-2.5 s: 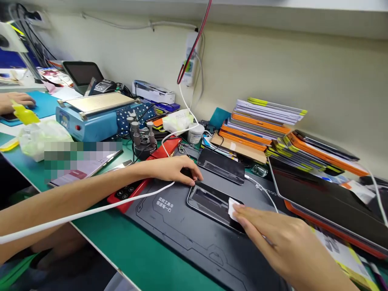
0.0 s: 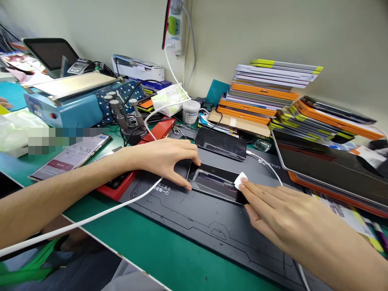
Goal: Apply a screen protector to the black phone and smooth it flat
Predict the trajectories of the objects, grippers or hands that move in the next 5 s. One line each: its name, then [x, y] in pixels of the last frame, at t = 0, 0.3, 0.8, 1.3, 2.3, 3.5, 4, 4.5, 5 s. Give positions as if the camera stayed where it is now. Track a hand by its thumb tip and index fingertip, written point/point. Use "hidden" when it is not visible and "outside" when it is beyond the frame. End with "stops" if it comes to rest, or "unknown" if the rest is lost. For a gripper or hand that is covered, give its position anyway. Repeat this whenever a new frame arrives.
small white cleaning wipe: [241, 181] [238, 182] [239, 182] [240, 182] [269, 199] [272, 200] stops
left hand: [189, 189]/[197, 168] [189, 188]/[197, 167] [189, 187]/[196, 172] [189, 188]/[198, 173] [194, 180]/[200, 172] [191, 186]/[201, 165] [191, 188]/[205, 172] [190, 188]/[206, 177] [191, 189]/[206, 178]
right hand: [258, 206]/[237, 191] [260, 216]/[229, 191] [261, 208]/[238, 190] [266, 209]/[240, 191] [281, 189]/[262, 182] [238, 203]/[237, 172] [236, 205]/[235, 172] [236, 205]/[235, 172] [251, 204]/[243, 181]

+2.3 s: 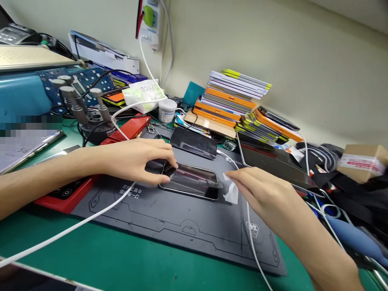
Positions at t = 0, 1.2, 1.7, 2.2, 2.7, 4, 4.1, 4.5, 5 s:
left hand: [167, 178]/[174, 170] [164, 185]/[175, 163] [164, 187]/[179, 170] [163, 187]/[179, 175] [163, 188]/[179, 176] [163, 186]/[177, 176] [163, 188]/[178, 175] [171, 171]/[182, 157] [166, 177]/[179, 163]
right hand: [241, 181]/[227, 176] [207, 197]/[208, 168] [205, 198]/[206, 168] [206, 199]/[206, 168] [218, 197]/[213, 176] [235, 190]/[211, 186] [234, 189]/[212, 186] [229, 186]/[211, 183] [218, 184]/[211, 161]

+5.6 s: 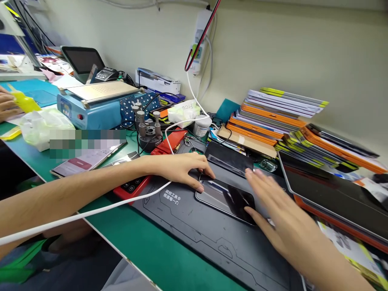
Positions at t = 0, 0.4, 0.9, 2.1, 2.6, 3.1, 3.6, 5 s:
small white cleaning wipe: [271, 222] [279, 218] [255, 209] [235, 196] [227, 186] [225, 186] [222, 185] [213, 207]
left hand: [203, 193]/[214, 180] [200, 201]/[215, 180] [197, 205]/[215, 180] stops
right hand: [251, 204]/[249, 175] [274, 212]/[271, 207] [265, 207]/[254, 204] [248, 208]/[236, 204] [240, 209]/[226, 192] [239, 212]/[224, 193] [235, 219]/[221, 190] [225, 228]/[210, 200]

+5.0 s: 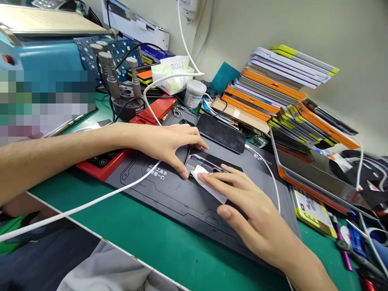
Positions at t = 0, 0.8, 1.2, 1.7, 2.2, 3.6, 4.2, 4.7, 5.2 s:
smartphone with black screen and pale green back: [213, 168] [213, 167] [212, 166] [209, 163] [207, 163] [209, 166] [209, 163] [208, 163] [204, 167]
small white cleaning wipe: [205, 179] [204, 178] [200, 176] [199, 172] [200, 154] [194, 172] [180, 164] [199, 170] [204, 150]
left hand: [186, 177]/[206, 150] [186, 177]/[206, 150] [186, 178]/[207, 149] [187, 177]/[206, 149] [186, 178]/[209, 147] [179, 144]/[204, 149] [181, 131]/[199, 140] [188, 138]/[201, 147] [181, 134]/[200, 142]
right hand: [216, 199]/[201, 173] [208, 199]/[199, 168] [205, 202]/[196, 169] [204, 191]/[194, 163] [200, 169]/[192, 149] [204, 183]/[186, 177] [198, 184]/[182, 171] [213, 185]/[197, 177] [208, 161]/[202, 147]

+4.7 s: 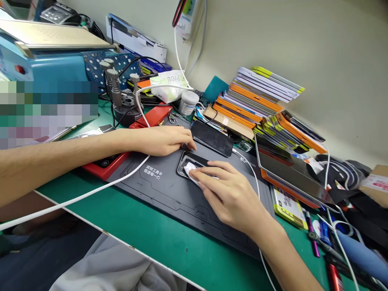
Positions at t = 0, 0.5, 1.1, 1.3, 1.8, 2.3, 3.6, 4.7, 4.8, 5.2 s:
smartphone with black screen and pale green back: [199, 166] [196, 171] [204, 172] [206, 170] [214, 156] [219, 162] [177, 153] stops
small white cleaning wipe: [190, 171] [195, 154] [218, 168] [226, 162] [246, 168] [250, 182] [211, 169] [182, 138] [181, 139] [202, 158]
left hand: [182, 143]/[194, 151] [176, 139]/[192, 147] [182, 181]/[201, 157] [183, 179]/[200, 158] [197, 138]/[194, 143] [199, 140]/[192, 145] [187, 132]/[190, 137] [186, 123]/[187, 125] [185, 122]/[187, 124] [186, 125]/[185, 128]
right hand: [202, 183]/[188, 177] [199, 164]/[194, 151] [224, 171]/[215, 166] [233, 172]/[228, 163] [243, 168]/[233, 161] [232, 170]/[229, 158] [211, 174]/[211, 152] [180, 158]/[179, 139] [177, 162]/[177, 140] [200, 175]/[199, 151]

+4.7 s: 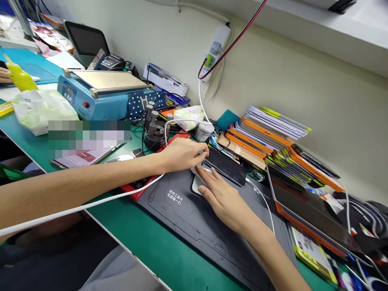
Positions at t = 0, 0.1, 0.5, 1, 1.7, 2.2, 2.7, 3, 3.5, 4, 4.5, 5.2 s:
smartphone with black screen and pale green back: [205, 187] [205, 187] [205, 187] [205, 187] [221, 193] [223, 183] [227, 187] [229, 189] [228, 193] [233, 200] [232, 201] [229, 199]
small white cleaning wipe: [201, 167] [200, 168] [218, 187] [211, 205] [249, 214] [254, 208] [255, 210] [251, 208] [253, 207] stops
left hand: [204, 153]/[204, 155] [203, 153]/[204, 154] [203, 155]/[202, 156] [203, 160]/[202, 160] [203, 198]/[215, 183] [212, 165]/[214, 167] [214, 168]/[212, 170] [203, 194]/[216, 165] [202, 193]/[208, 172] [203, 196]/[213, 179] [202, 196]/[214, 184] [201, 196]/[213, 183]
right hand: [199, 187]/[196, 166] [195, 191]/[195, 168] [216, 205]/[215, 179] [209, 222]/[207, 191] [249, 210]/[246, 200] [254, 201]/[248, 189] [242, 203]/[244, 187] [240, 202]/[241, 184] [234, 206]/[235, 188] [241, 215]/[233, 205] [242, 219]/[230, 209] [241, 218]/[230, 210]

